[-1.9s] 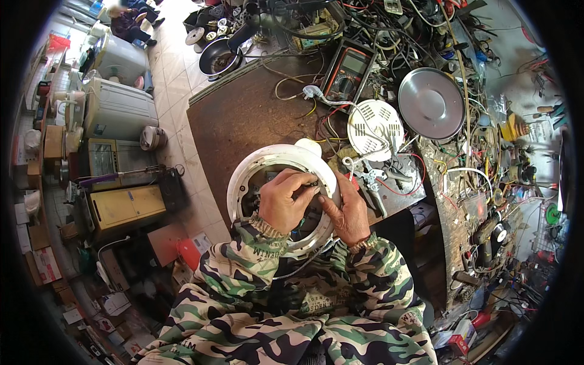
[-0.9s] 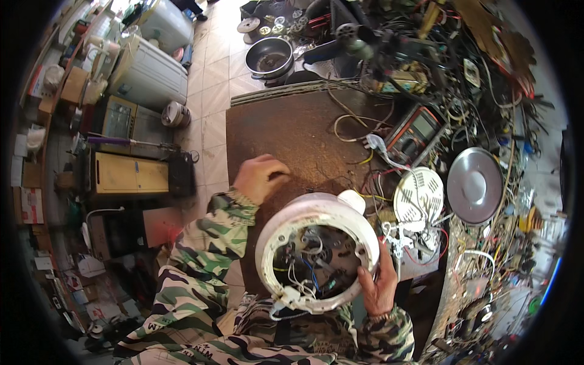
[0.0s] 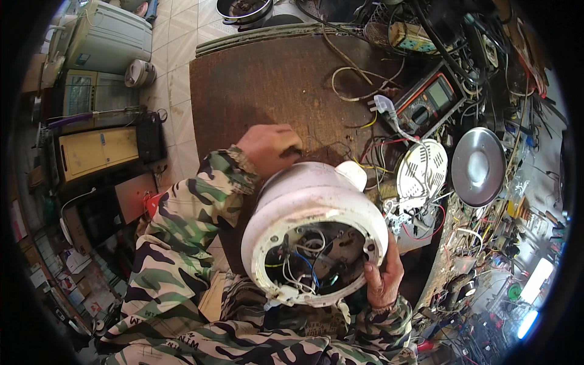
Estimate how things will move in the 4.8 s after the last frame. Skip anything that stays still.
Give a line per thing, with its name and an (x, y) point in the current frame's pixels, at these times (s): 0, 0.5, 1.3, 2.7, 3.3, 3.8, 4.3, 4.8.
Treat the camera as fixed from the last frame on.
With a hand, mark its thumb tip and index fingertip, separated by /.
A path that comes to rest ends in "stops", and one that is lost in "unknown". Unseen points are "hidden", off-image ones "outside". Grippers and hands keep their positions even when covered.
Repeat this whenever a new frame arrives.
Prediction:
white round electric cooker body: (315, 242) (312, 236) (314, 243) (311, 237) (311, 230) (310, 232) (314, 240) (315, 240)
red-handled screwdriver: (390, 231) (390, 231) (390, 231) (390, 231) (390, 231) (388, 225) (408, 256) outside
left hand: (295, 155)/(295, 147) (249, 272)/(249, 262) (294, 283)/(300, 281) (292, 286)/(295, 281) (283, 284)/(288, 276) (286, 284)/(292, 274) (300, 286)/(306, 275) (303, 285)/(308, 274)
right hand: (365, 263)/(384, 227) (361, 246)/(378, 214) (362, 241)/(377, 210) (361, 246)/(375, 222) (361, 232)/(367, 228) (365, 208)/(374, 205) (402, 236)/(410, 229) (368, 347)/(385, 339)

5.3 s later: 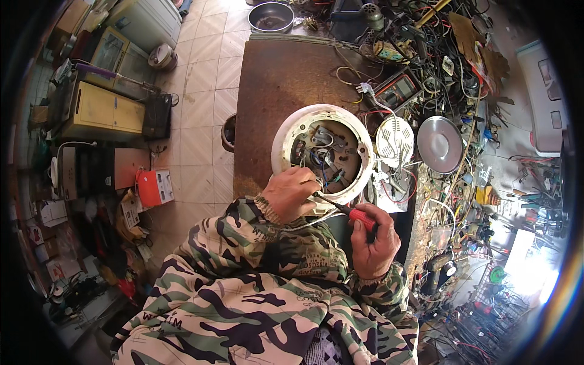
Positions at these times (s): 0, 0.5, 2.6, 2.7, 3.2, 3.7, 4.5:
red-handled screwdriver: (355, 214) (339, 215) (323, 204) (323, 204) (320, 204) (329, 204) (322, 201)
left hand: (311, 205)/(318, 188) (312, 207)/(318, 187) (315, 206)/(316, 185) (315, 205)/(316, 182) (302, 202)/(297, 177) stops
right hand: (354, 223)/(365, 206) (339, 221)/(348, 207) (334, 219)/(343, 207) (338, 219)/(345, 207) (328, 214)/(338, 201) (339, 217)/(349, 204) (334, 212)/(347, 208)

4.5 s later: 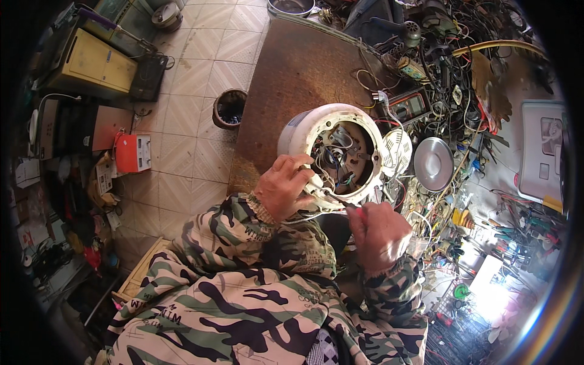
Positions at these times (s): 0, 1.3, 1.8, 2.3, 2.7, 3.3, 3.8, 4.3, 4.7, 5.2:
red-handled screwdriver: (351, 207) (354, 210) (351, 206) (351, 209) (351, 208) (352, 208) (353, 209) (350, 207) (346, 207) (378, 156)
left hand: (309, 199)/(312, 175) (309, 198)/(312, 175) (308, 198)/(311, 175) (309, 199)/(311, 175) (308, 198)/(310, 175) (308, 199)/(310, 175) (308, 199)/(310, 175) (305, 197)/(307, 174) (305, 197)/(307, 174) (329, 137)/(330, 114)
right hand: (349, 216)/(364, 214) (355, 216)/(365, 214) (354, 218)/(365, 207) (344, 215)/(359, 214) (349, 219)/(361, 213) (348, 212)/(364, 216) (349, 214)/(361, 206) (348, 220)/(359, 213) (346, 218)/(356, 216) (379, 165)/(389, 157)

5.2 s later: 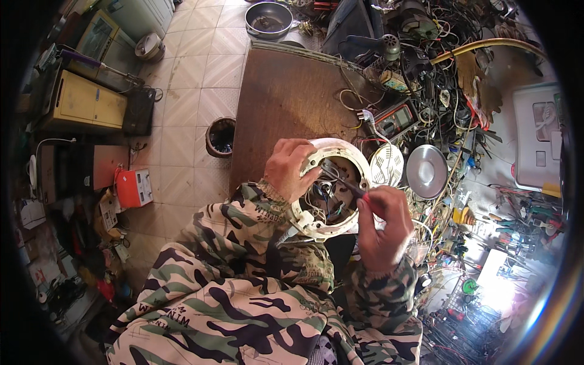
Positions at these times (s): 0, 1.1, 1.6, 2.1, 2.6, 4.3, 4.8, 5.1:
red-handled screwdriver: (360, 194) (336, 178) (339, 179) (340, 173) (345, 176) (341, 175) (346, 174) (347, 174)
right hand: (362, 202)/(371, 195) (337, 180)/(346, 170) (339, 187)/(344, 175) (339, 180)/(345, 168) (343, 177)/(350, 168) (335, 178)/(348, 174) (341, 180)/(349, 169) (344, 183)/(349, 165)

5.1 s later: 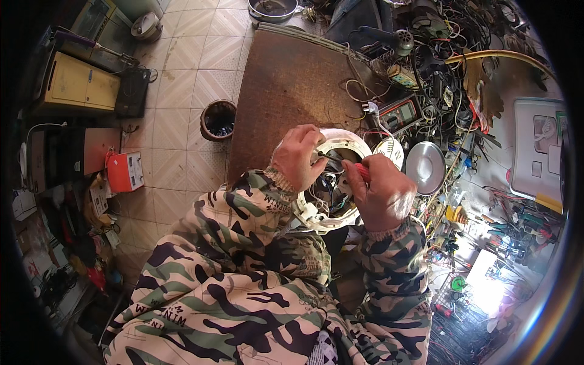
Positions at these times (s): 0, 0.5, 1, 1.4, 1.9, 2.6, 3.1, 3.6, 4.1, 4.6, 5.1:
red-handled screwdriver: (357, 168) (352, 166) (356, 167) (351, 167) (357, 165) (358, 167) (353, 166) (344, 164) (412, 187) (401, 199) (399, 197)
right hand: (353, 177)/(360, 159) (344, 169)/(356, 160) (350, 170)/(360, 161) (343, 174)/(356, 162) (351, 166)/(362, 165) (352, 169)/(363, 167) (345, 166)/(359, 166) (342, 164)/(354, 165) (407, 185)/(416, 184) (399, 198)/(408, 197) (396, 200)/(404, 194)

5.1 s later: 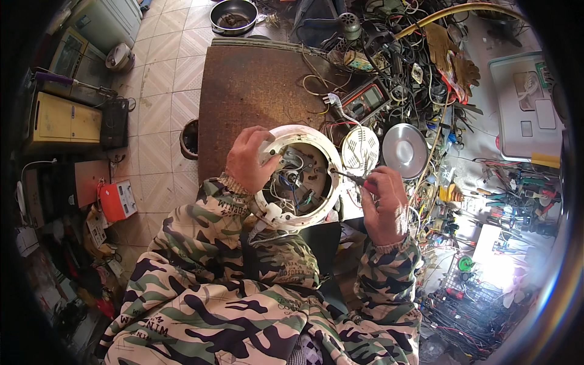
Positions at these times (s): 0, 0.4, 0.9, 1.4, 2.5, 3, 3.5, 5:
red-handled screwdriver: (365, 183) (358, 177) (354, 179) (356, 179) (358, 180) (366, 178) (356, 179) (357, 179)
right hand: (364, 188)/(370, 180) (362, 182)/(369, 177) (351, 184)/(364, 178) (359, 187)/(368, 178) (358, 181)/(368, 179) (363, 181)/(371, 173) (359, 182)/(368, 177) (355, 183)/(366, 175)

